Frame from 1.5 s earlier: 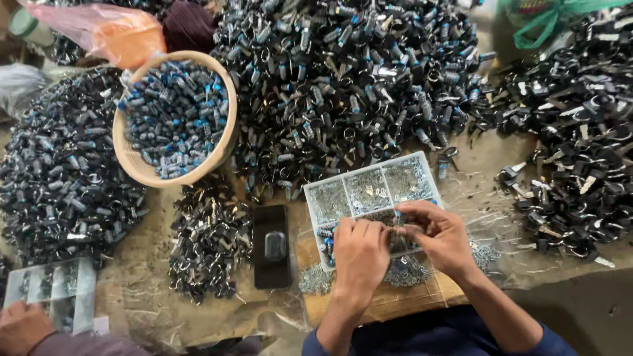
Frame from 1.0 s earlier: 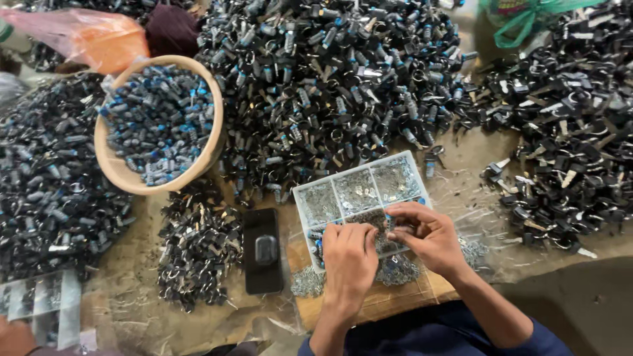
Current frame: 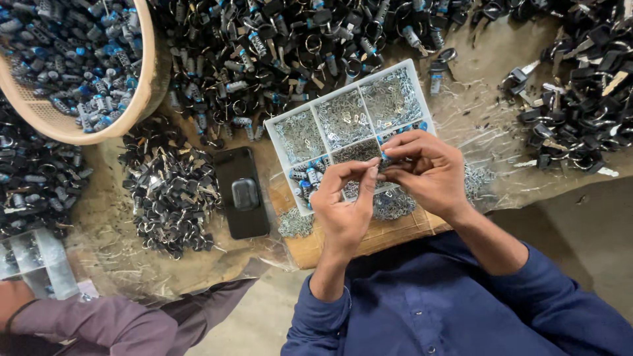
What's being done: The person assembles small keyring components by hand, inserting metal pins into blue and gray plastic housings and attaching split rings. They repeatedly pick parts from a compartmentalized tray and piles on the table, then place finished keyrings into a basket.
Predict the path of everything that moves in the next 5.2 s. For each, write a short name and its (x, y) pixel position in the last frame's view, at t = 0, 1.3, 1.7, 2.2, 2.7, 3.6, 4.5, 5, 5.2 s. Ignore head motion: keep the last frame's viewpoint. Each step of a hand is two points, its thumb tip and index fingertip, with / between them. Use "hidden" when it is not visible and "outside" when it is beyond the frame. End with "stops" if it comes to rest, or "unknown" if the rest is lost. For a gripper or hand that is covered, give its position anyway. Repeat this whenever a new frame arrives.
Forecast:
gray lock cylinder with blue cap: (384, 161) (379, 163) (382, 165) (381, 157) (381, 163) (496, 215) (478, 231) (544, 251) (497, 216)
black-headed keys on a split ring: hidden hidden hidden hidden hidden hidden hidden (519, 248) (472, 227)
left hand: (372, 171)/(366, 164) (369, 167)/(364, 162) (370, 170)/(361, 169) (368, 169)/(363, 164) (372, 168)/(363, 165) (526, 159)/(527, 145) (493, 147)/(528, 120) (468, 260)/(475, 251) (458, 234)/(462, 224)
right hand: (386, 171)/(389, 154) (384, 170)/(383, 157) (384, 172)/(387, 158) (385, 167)/(386, 147) (385, 170)/(387, 156) (494, 235)/(502, 208) (476, 245)/(482, 223) (528, 263)/(547, 244) (488, 227)/(505, 207)

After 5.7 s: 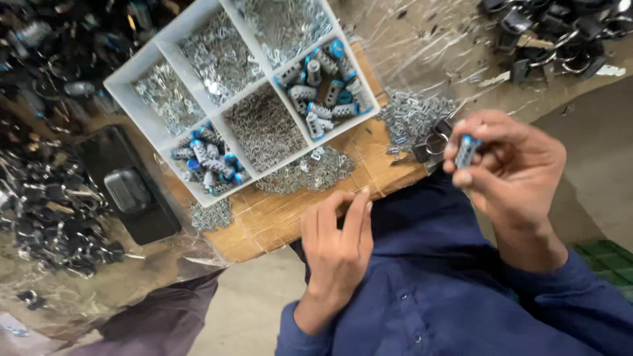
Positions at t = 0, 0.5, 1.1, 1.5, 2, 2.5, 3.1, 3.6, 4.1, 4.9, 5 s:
gray lock cylinder with blue cap: (466, 152) (398, 233) (397, 230) (388, 217) (381, 225) (370, 241) (419, 214) (435, 209) (396, 223) (362, 210) (362, 214)
left hand: (364, 208)/(362, 192) (356, 206)/(345, 185) (351, 211)/(348, 194) (312, 215)/(309, 211) (363, 233)/(367, 223) (354, 248)/(357, 241) (361, 212)/(349, 186) (372, 200)/(366, 176) (337, 225)/(335, 224) (257, 211)/(237, 200) (247, 203)/(222, 190)
right hand: (456, 173)/(474, 141) (402, 244)/(398, 218) (398, 238)/(394, 215) (391, 233)/(386, 204) (387, 235)/(379, 211) (376, 253)/(363, 231) (420, 227)/(417, 199) (434, 225)/(435, 199) (400, 238)/(395, 209) (370, 226)/(358, 203) (371, 225)/(360, 203)

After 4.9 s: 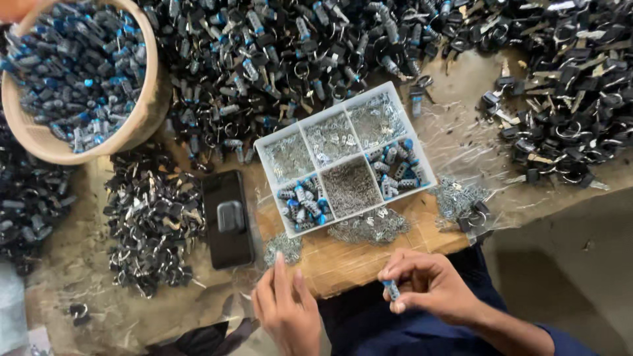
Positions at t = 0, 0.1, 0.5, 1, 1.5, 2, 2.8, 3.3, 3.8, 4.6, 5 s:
gray lock cylinder with blue cap: (392, 290) (392, 292) (395, 287) (399, 286) (400, 283) (399, 284) (401, 285) (404, 284) (405, 292) (402, 317) (435, 313)
left hand: (299, 277)/(287, 264) (293, 268)/(279, 252) (292, 263)/(283, 253) (297, 256)/(291, 250) (286, 257)/(282, 255) (285, 263)/(282, 251) (278, 270)/(280, 263) (317, 279)/(317, 275) (363, 306)/(362, 301) (395, 324)/(400, 318) (409, 295)/(411, 275)
right hand: (397, 307)/(389, 282) (399, 305)/(392, 281) (401, 303)/(395, 279) (402, 304)/(398, 277) (403, 298)/(399, 274) (402, 302)/(398, 276) (402, 301)/(399, 277) (407, 301)/(404, 277) (408, 309)/(405, 281) (408, 332)/(402, 308) (436, 326)/(433, 300)

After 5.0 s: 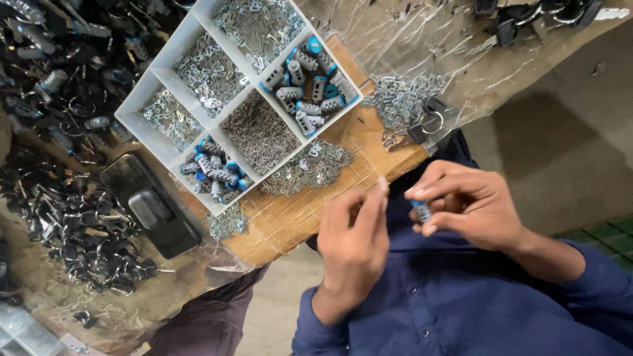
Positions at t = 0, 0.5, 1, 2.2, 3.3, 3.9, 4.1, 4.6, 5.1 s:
gray lock cylinder with blue cap: (421, 211) (426, 208) (415, 204) hidden (398, 210) (403, 221) (399, 220) (397, 219) (404, 206)
left hand: (387, 204)/(383, 184) (384, 184)/(376, 157) (340, 207)/(337, 195) (364, 257)/(364, 246) (343, 219)/(334, 206) (331, 199)/(325, 187) (336, 194)/(329, 188) (305, 223)/(297, 224) (326, 227)/(319, 223)
right hand: (423, 224)/(417, 199) (432, 219)/(426, 195) (419, 219)/(412, 191) (388, 261)/(374, 239) (406, 225)/(395, 199) (409, 236)/(398, 209) (406, 234)/(396, 209) (403, 233)/(391, 208) (408, 222)/(400, 195)

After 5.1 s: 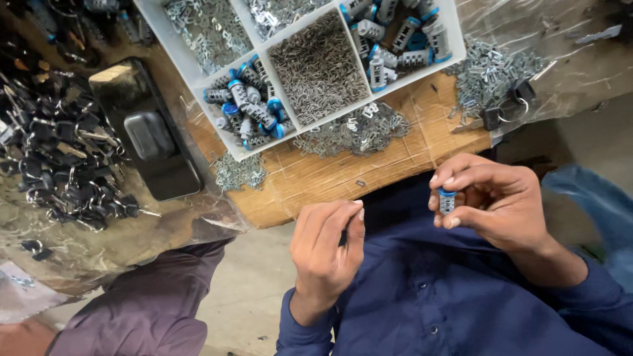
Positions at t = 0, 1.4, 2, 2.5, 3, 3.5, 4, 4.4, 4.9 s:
gray lock cylinder with blue cap: (447, 201) (440, 207) (416, 212) (414, 212) (409, 211) (428, 209) (417, 212) (394, 219) (372, 231)
left hand: (360, 208)/(356, 204) (360, 202)/(355, 199) (417, 221)/(414, 213) (413, 221)/(409, 214) (408, 220)/(404, 215) (361, 213)/(359, 201) (354, 219)/(353, 217) (380, 232)/(383, 225) (364, 252)/(359, 245)
right hand: (446, 218)/(446, 188) (440, 223)/(438, 194) (422, 227)/(415, 198) (420, 229)/(413, 198) (415, 229)/(407, 199) (430, 222)/(422, 191) (420, 228)/(413, 195) (401, 234)/(390, 208) (384, 241)/(367, 224)

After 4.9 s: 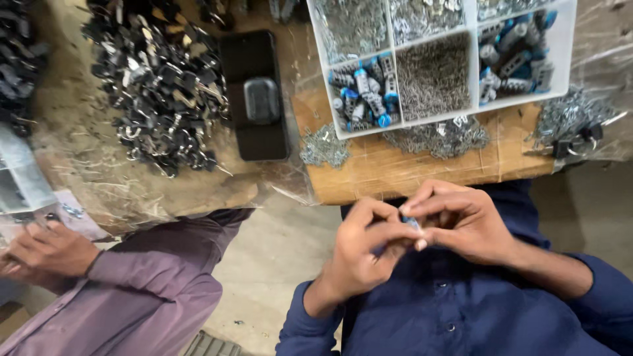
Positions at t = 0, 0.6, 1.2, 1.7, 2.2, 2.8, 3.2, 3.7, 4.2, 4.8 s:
gray lock cylinder with blue cap: (411, 223) (419, 195) (416, 200) (434, 211) (437, 210) (440, 193) (498, 208) (590, 169) (474, 211) hidden
black-headed keys on a split ring: (578, 142) (578, 142) (578, 142) (578, 142) (578, 142) (578, 142) (578, 142) (542, 165) (438, 238) hidden
left hand: (411, 238)/(411, 230) (418, 203)/(414, 196) (408, 216)/(403, 207) (365, 189)/(341, 164) (372, 204)/(364, 192) (444, 204)/(446, 200) (501, 216)/(499, 184) (533, 165)/(529, 145) (463, 224)/(460, 221) (443, 107)/(441, 94)
right hand: (420, 235)/(409, 216) (425, 209)/(421, 185) (422, 216)/(416, 192) (442, 225)/(434, 203) (442, 221)/(435, 198) (444, 208)/(441, 182) (504, 233)/(500, 204) (592, 168)/(590, 160) (478, 203)/(465, 192) (522, 78)/(509, 50)

